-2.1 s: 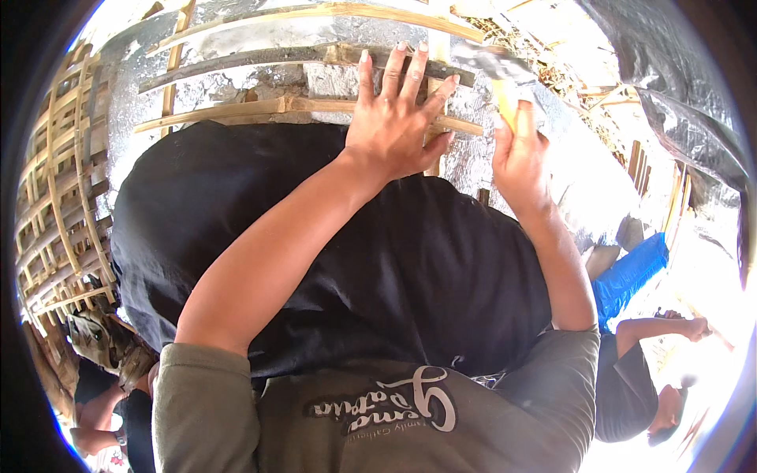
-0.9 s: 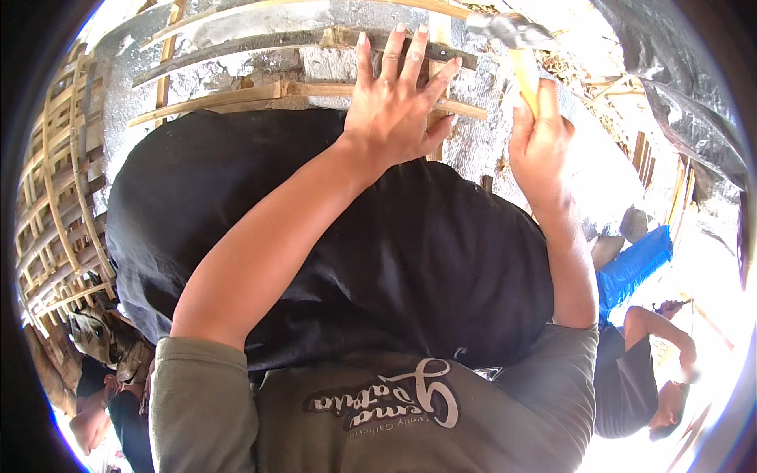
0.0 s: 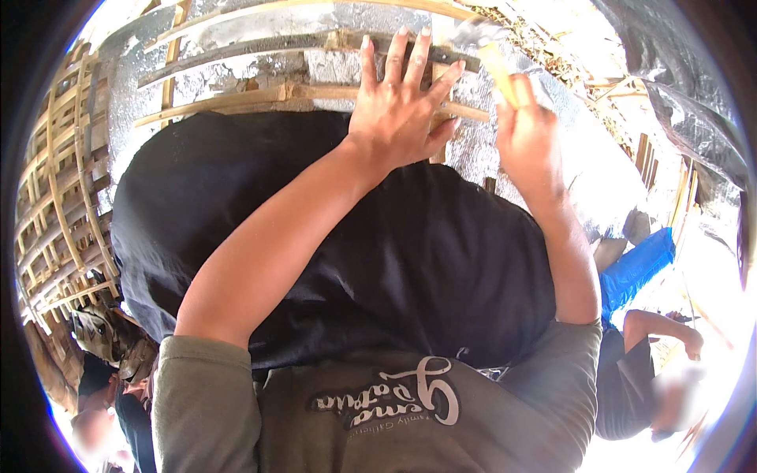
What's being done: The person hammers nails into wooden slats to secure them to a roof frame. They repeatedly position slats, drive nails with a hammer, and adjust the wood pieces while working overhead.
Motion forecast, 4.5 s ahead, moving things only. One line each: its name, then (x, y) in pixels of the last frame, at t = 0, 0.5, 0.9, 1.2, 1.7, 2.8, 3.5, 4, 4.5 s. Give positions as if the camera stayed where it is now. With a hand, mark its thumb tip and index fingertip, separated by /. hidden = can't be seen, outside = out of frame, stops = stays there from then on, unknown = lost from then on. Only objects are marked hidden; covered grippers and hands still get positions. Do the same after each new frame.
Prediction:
wooden-handled hammer: (499, 71) (500, 73) (531, 73) (520, 84) (511, 84) (513, 82) (537, 130) (527, 134) (523, 131)
bamboo slat frame: (307, 24) (303, 22) (301, 5) outside outside outside outside outside outside
left hand: (451, 119)/(463, 70) (453, 117)/(461, 68) (452, 115)/(461, 61) (455, 113)/(449, 48) (378, 34)/(360, 4) (355, 40)/(316, 40) (352, 39)/(314, 43) (344, 39)/(310, 43) (344, 41)/(309, 48)
right hand: (499, 100)/(504, 90) (499, 97)/(505, 91) (491, 75)/(515, 73) (473, 85)/(518, 97) (471, 86)/(509, 104) (488, 82)/(513, 102) (532, 143)/(541, 128) (526, 141)/(532, 131) (521, 138)/(527, 128)

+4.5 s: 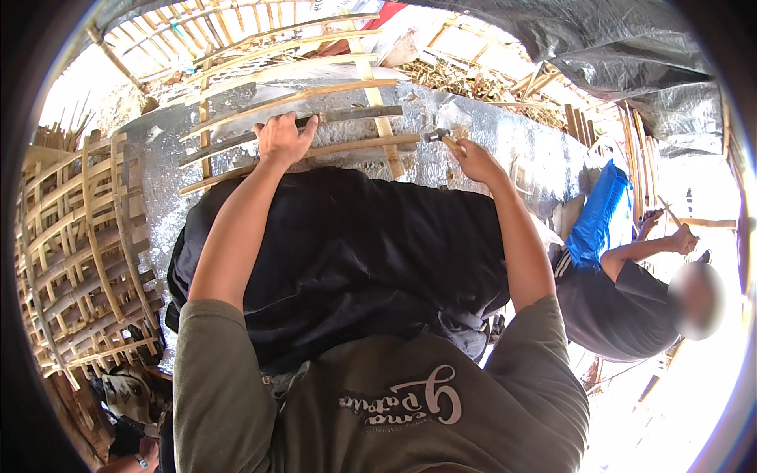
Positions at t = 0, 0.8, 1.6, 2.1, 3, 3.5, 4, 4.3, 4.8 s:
wooden-handled hammer: (451, 143) (442, 149) (443, 143) (455, 137) (455, 144) (451, 142) (457, 131) (425, 111) (392, 120)
bamboo slat frame: (289, 85) (286, 86) (290, 81) (300, 82) (293, 55) (312, 105) (309, 118) (309, 121) (303, 124)
left hand: (316, 121)/(294, 130) (306, 122)/(291, 127) (300, 112)/(294, 116) (300, 126)/(291, 124) (294, 119)/(286, 118) (312, 157)/(299, 148) (312, 159)/(300, 153) (315, 159)/(302, 159) (317, 163)/(302, 160)
right hand: (450, 148)/(454, 140) (445, 155)/(448, 148) (445, 151)/(448, 143) (456, 144)/(459, 137) (454, 148)/(459, 140) (451, 149)/(454, 141) (451, 143)/(467, 140) (419, 122)/(439, 123) (397, 133)/(408, 127)

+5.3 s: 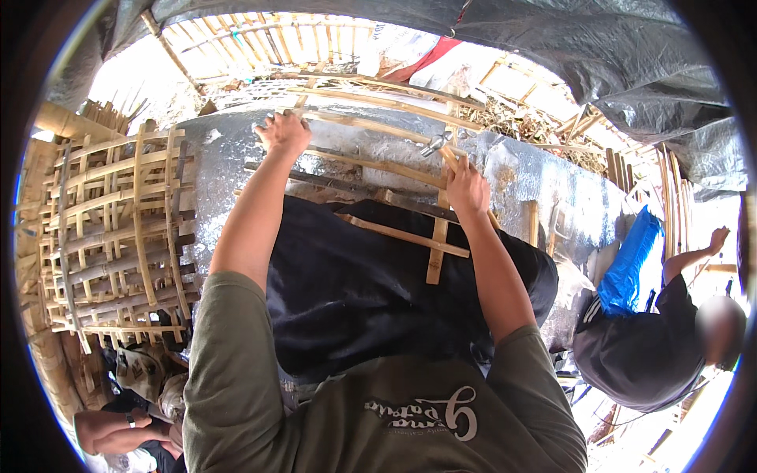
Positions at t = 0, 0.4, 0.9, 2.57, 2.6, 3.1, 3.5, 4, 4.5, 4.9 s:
wooden-handled hammer: (450, 156) (451, 160) (457, 145) (474, 174) (472, 174) (479, 148) (483, 141) (446, 154) stops
bamboo slat frame: (367, 147) (371, 150) (359, 137) (326, 118) (325, 120) (329, 125) (337, 125) (338, 132) stops
left hand: (300, 123)/(284, 116) (295, 119)/(279, 114) (274, 105)/(252, 103) (232, 116)/(213, 124) (237, 115)/(217, 123) (240, 126)/(219, 133) (247, 123)/(230, 130) (257, 141)/(239, 145) (249, 145)/(233, 131) (256, 152)/(240, 140)
right hand: (450, 168)/(461, 162) (450, 169)/(461, 162) (454, 157)/(467, 157) (465, 170)/(465, 188) (465, 170)/(464, 188) (471, 149)/(477, 158) (474, 145)/(483, 146) (446, 162)/(455, 156) (449, 157)/(458, 153) (445, 161)/(453, 158)

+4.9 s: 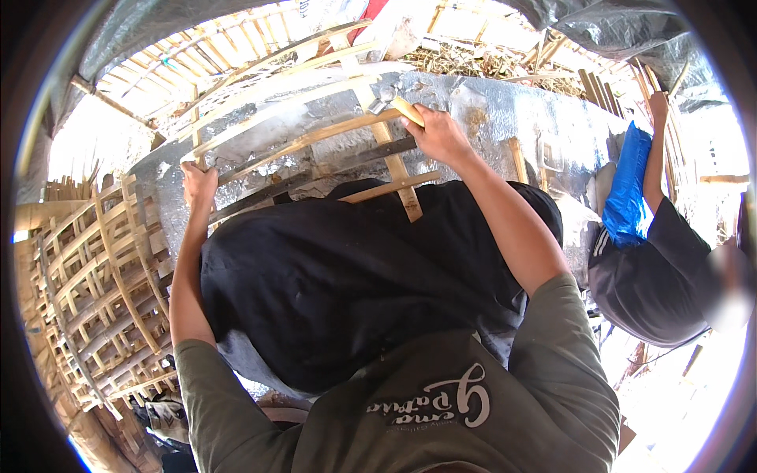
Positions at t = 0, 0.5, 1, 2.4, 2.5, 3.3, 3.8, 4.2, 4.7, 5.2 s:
wooden-handled hammer: (408, 111) (408, 122) (406, 143) (407, 150) (404, 151) (423, 106) (423, 107) (420, 109) (412, 104) (457, 83)
left hand: (209, 170)/(191, 164) (213, 162)/(194, 159) (217, 156)/(204, 152) (372, 131)/(326, 106) (370, 132)/(324, 107) (373, 131)/(324, 111) (370, 130)/(322, 111) (371, 131)/(328, 108) stops
right hand: (402, 119)/(411, 113) (404, 131)/(417, 129) (404, 153)/(416, 148) (404, 162)/(414, 158) (401, 162)/(412, 157) (407, 117)/(424, 111) (394, 129)/(425, 114) (391, 130)/(423, 110) (389, 125)/(417, 112) (434, 87)/(455, 101)

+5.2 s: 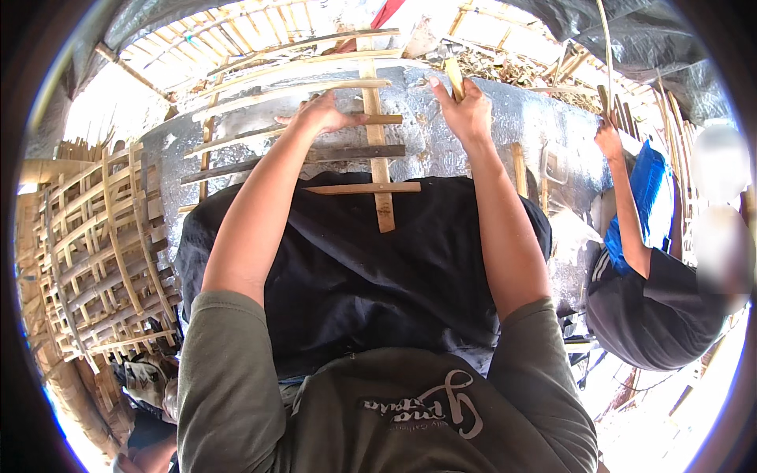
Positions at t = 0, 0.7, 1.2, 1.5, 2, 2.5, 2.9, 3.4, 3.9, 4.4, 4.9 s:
wooden-handled hammer: (454, 78) (508, 159) (482, 173) stops
left hand: (367, 124)/(327, 93) (355, 122)/(319, 96) (348, 121)/(314, 97) (348, 121)/(315, 96) (344, 121)/(310, 98) (343, 120)/(309, 98) (345, 120)/(310, 98) stops
right hand: (429, 80)/(453, 98) (504, 168)/(508, 165) (478, 185)/(485, 176) (491, 183)/(496, 177) (549, 165)/(542, 164) (547, 166)/(543, 167) (547, 164)/(545, 162) (558, 153)/(559, 146) (560, 169)/(552, 161) (555, 165)/(549, 160) (552, 163)/(551, 160)

